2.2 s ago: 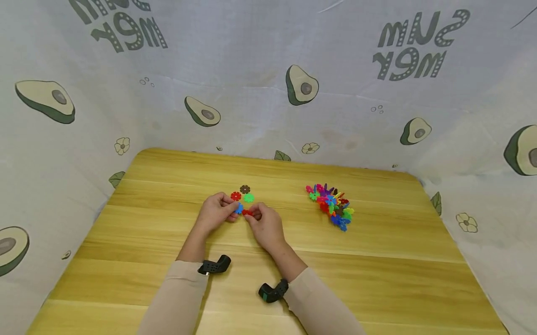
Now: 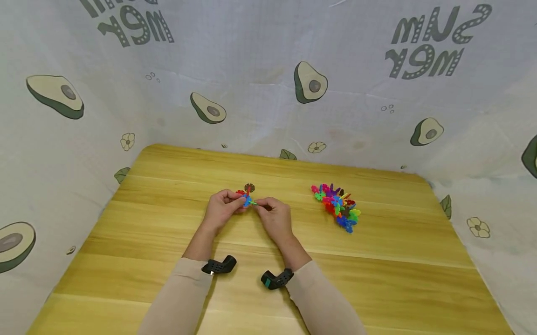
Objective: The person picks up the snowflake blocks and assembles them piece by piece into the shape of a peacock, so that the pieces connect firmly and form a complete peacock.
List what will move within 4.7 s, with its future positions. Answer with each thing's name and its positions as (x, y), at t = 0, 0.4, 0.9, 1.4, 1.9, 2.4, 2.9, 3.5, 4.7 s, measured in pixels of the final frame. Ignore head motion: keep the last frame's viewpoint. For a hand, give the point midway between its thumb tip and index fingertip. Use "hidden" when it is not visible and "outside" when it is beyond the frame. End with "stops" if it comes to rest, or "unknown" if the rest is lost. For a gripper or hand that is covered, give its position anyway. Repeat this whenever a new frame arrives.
blue snowflake block: (247, 201) (246, 197) (235, 189) (253, 200) stops
red snowflake block: (241, 194) (237, 188) (231, 181) (246, 194) (243, 197) stops
red snowflake block: hidden hidden (251, 205) (265, 221) (265, 221) (265, 221) (265, 221) (264, 222) (270, 211)
green snowflake block: (254, 203) (254, 198) (257, 198) (260, 197) (254, 191) (255, 190) (256, 191) hidden (253, 191)
brown snowflake block: (249, 188) (249, 188) (259, 197) (268, 207) (265, 209) (264, 207) (265, 207) (261, 201) (264, 200)
left hand: (253, 200) (250, 195) (239, 189) (259, 196) (259, 199) stops
right hand: (262, 205) (260, 199) (258, 209) (280, 207) (275, 211) (274, 210) (274, 210) (271, 208) (273, 213)

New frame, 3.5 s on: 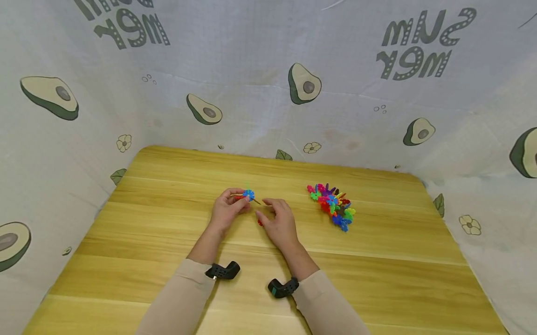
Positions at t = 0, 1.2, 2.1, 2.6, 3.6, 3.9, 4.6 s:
red snowflake block: (260, 221) (266, 211) (263, 209) (261, 208) (252, 199) (248, 194) (255, 196)
green snowflake block: hidden (249, 191) (250, 193) (248, 195) (237, 191) (234, 196) (243, 199)
brown snowflake block: (257, 201) (260, 200) (260, 200) (260, 200) (260, 209) (261, 212) (263, 200)
left hand: (257, 196) (258, 201) (260, 206) (259, 209) (252, 194) (251, 199) (264, 195)

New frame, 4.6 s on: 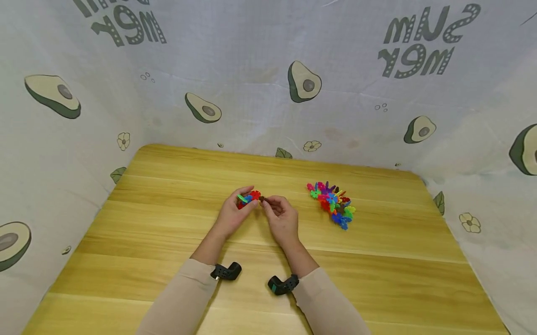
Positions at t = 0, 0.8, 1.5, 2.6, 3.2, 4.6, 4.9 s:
blue snowflake block: (248, 198) (247, 201) (251, 204) (257, 202) (255, 201) (255, 222) (255, 222)
red snowflake block: hidden hidden hidden (249, 207) hidden (255, 218) (255, 218)
red snowflake block: (255, 195) (252, 197) (252, 214) (258, 196) (255, 195) (259, 199) (258, 203)
green snowflake block: (243, 198) (244, 204) (246, 201) (256, 208) (255, 204) (253, 228) (253, 228)

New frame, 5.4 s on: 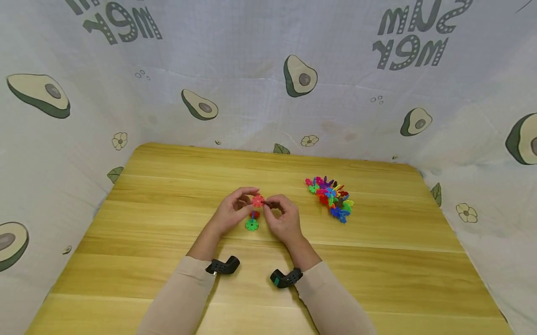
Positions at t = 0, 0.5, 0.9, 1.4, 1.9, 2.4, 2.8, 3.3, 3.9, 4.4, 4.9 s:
blue snowflake block: (253, 218) (253, 218) (253, 217) (247, 216) (247, 216) (247, 216) (249, 213) (248, 211) (251, 209) (254, 210) (250, 206)
red snowflake block: (258, 201) (252, 204) (256, 210) (254, 210) (252, 210) (251, 211) (251, 206) (251, 203) (253, 202) (255, 203) (251, 197)
green snowflake block: (252, 224) (252, 224) (252, 224) (245, 222) (245, 222) (246, 223) (247, 220) (247, 218) (251, 217) (254, 217) (250, 212)
brown snowflake block: (268, 203) (283, 196) (279, 197) (279, 197) (278, 197) (278, 197) (277, 197) (262, 205) (263, 201) (263, 203) (258, 197)
left hand: (265, 199) (261, 207) (264, 213) (262, 211) (260, 210) (260, 212) (260, 208) (259, 203) (261, 202) (264, 204) (258, 200)
right hand: (274, 206) (293, 197) (289, 197) (288, 197) (288, 198) (288, 197) (287, 198) (270, 207) (271, 205) (271, 204) (329, 177)

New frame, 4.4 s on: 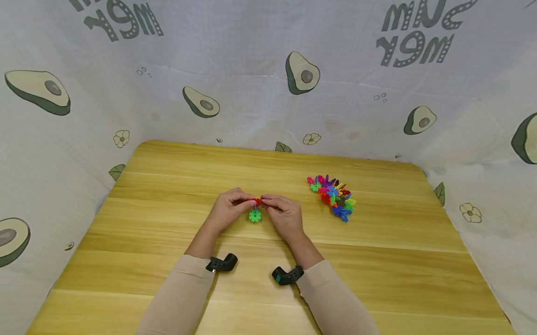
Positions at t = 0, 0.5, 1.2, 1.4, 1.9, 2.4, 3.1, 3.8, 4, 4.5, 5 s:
multicolored snowflake block assembly: (332, 196) (330, 191) (314, 198) (314, 203) (311, 203) (298, 192) (284, 197) (283, 199) (282, 199) (281, 201) (278, 202)
right hand: (273, 203) (331, 176) (336, 188) (331, 192) (328, 197) (316, 188) (301, 193) (298, 194) (298, 194) (296, 196) (293, 198)

